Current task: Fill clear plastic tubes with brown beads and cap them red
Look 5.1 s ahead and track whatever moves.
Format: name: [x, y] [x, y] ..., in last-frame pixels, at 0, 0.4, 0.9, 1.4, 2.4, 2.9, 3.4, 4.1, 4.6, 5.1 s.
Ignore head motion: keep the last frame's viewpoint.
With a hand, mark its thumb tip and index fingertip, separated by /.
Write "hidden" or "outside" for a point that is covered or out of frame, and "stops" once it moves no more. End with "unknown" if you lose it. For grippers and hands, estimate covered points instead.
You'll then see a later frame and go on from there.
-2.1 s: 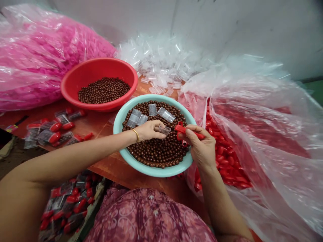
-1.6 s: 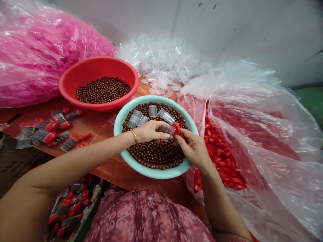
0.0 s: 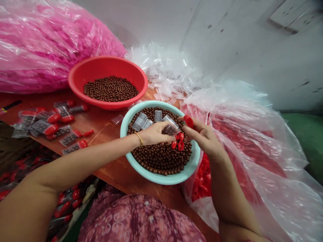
clear plastic tube: [171, 130] [170, 130] [170, 133] [171, 139] [170, 148] [169, 147] [85, 128] [83, 118] stops
red plastic cap: [188, 121] [179, 126] [178, 131] [179, 139] [177, 148] [178, 147] [93, 122] [82, 112] stops
clear plastic tube: hidden hidden hidden hidden [151, 135] [151, 135] [151, 135] hidden hidden [168, 131]
red plastic cap: hidden hidden hidden hidden hidden hidden hidden hidden [178, 134] [187, 127]
left hand: [177, 140]/[177, 133] [177, 138]/[177, 135] [176, 141]/[175, 138] [173, 146]/[171, 144] [174, 157]/[167, 155] [172, 152]/[168, 150] [102, 128]/[97, 125] [152, 140]/[149, 142] [153, 144]/[154, 144] [169, 138]/[172, 132]
right hand: [183, 127]/[177, 122] [180, 134]/[174, 120] [179, 139]/[176, 124] [181, 145]/[175, 132] [193, 125]/[170, 118] [194, 123]/[167, 112] [181, 142]/[174, 138] [175, 139]/[174, 137] [177, 137]/[174, 129] [185, 130]/[185, 121]

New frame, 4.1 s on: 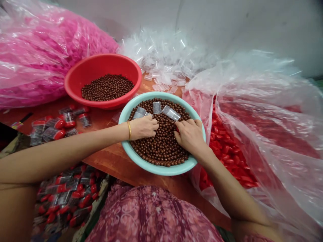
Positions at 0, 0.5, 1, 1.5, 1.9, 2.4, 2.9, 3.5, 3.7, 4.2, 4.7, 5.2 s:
clear plastic tube: hidden hidden [167, 123] [171, 122] [171, 121] [167, 123] [164, 121] [167, 124] [164, 119] [162, 114] [168, 111] [174, 116]
red plastic cap: hidden [181, 122] [190, 113] [181, 114] [180, 114] [166, 114] [162, 114] [170, 116] [183, 110] [160, 138] [191, 106] [182, 103]
left hand: [152, 134]/[150, 136] [155, 138]/[155, 138] [169, 129]/[171, 123] [177, 130]/[175, 124] [176, 128]/[175, 125] [175, 132]/[175, 124] [168, 131]/[168, 126] [162, 131]/[168, 128] [163, 129]/[170, 124] [163, 126]/[170, 116] [171, 122]/[176, 113] [176, 128]/[189, 114]
right hand: [177, 130]/[177, 128] [178, 127]/[175, 119] [184, 119]/[184, 110] [186, 116]/[179, 114] [181, 121]/[177, 114] [180, 125]/[172, 114] [175, 126]/[166, 116] [179, 121]/[172, 116] [182, 119]/[178, 119] [167, 141]/[166, 142] [184, 113]/[183, 114] [179, 114]/[175, 112]

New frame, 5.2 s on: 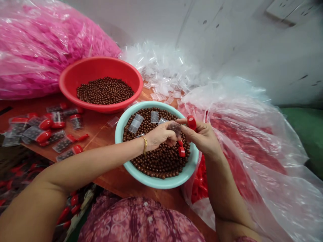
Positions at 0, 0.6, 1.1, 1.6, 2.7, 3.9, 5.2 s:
clear plastic tube: [174, 128] [175, 134] [175, 137] [175, 156] [99, 131] stops
red plastic cap: [191, 122] [181, 131] [181, 136] [180, 157] [92, 127] stops
clear plastic tube: hidden [143, 139] [143, 139] [143, 139] [143, 139] [174, 136] [168, 138]
red plastic cap: [182, 151] [182, 151] [182, 151] hidden [175, 150] [193, 135] [175, 135]
left hand: [175, 140]/[187, 127] [179, 143]/[179, 138] [180, 147]/[175, 145] [174, 162]/[170, 156] [137, 140]/[136, 140] [172, 147]/[174, 137] [172, 146]/[172, 141]
right hand: [179, 127]/[175, 124] [185, 137]/[176, 126] [187, 140]/[177, 133] [183, 128]/[170, 116] [179, 148]/[175, 147] [193, 140]/[186, 136] [177, 140]/[170, 129]

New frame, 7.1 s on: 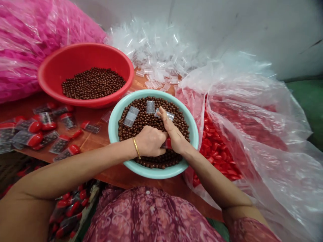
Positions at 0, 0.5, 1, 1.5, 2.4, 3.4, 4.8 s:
handful of red caps: hidden hidden [213, 134] [242, 139] [177, 131] [168, 134] [168, 134]
clear plastic tube: hidden [165, 114] [165, 114] [165, 114] [156, 116] [143, 139] [160, 121]
right hand: [167, 120]/[158, 106] [207, 154]/[207, 141] [204, 136]/[207, 130] [220, 134]/[221, 132] [161, 123]/[163, 105] [155, 128]/[154, 129] unknown

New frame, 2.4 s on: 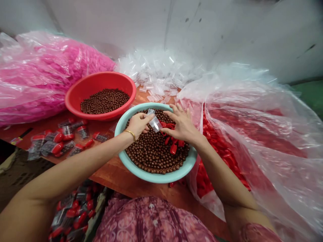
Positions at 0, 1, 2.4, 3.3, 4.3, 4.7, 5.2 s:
handful of red caps: [173, 136] [163, 139] stops
clear plastic tube: [155, 124] [145, 146] [158, 129] [156, 129] [160, 140] [159, 146] [103, 138]
red plastic cap: hidden [151, 129] hidden [161, 122] [164, 139] [161, 144] [108, 132]
left hand: [155, 115]/[152, 121] [143, 146]/[143, 147] [163, 135]/[164, 129] [162, 136]/[165, 129] [162, 147]/[158, 146] [159, 150]/[157, 146] [114, 139]/[110, 139]
right hand: [161, 130]/[162, 114] [156, 136]/[155, 137] unknown

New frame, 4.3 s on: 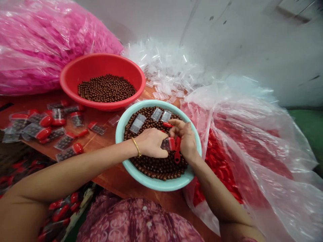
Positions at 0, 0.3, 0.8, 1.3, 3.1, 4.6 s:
clear plastic tube: [166, 144] [164, 149] [104, 132] hidden hidden [84, 138]
red plastic cap: [172, 144] [169, 149] [110, 126] hidden hidden [92, 134]
clear plastic tube: [136, 127] [136, 127] [136, 127] [136, 127] [167, 134] [175, 132]
red plastic cap: hidden hidden [158, 147] [163, 148] [194, 119] hidden
left hand: [167, 151]/[162, 149] [162, 154]/[160, 149] [116, 136]/[111, 134] unknown
right hand: [190, 122]/[167, 122] [170, 124]/[161, 112] [164, 138]/[160, 132] [167, 147]/[162, 145] [192, 121]/[187, 119] unknown

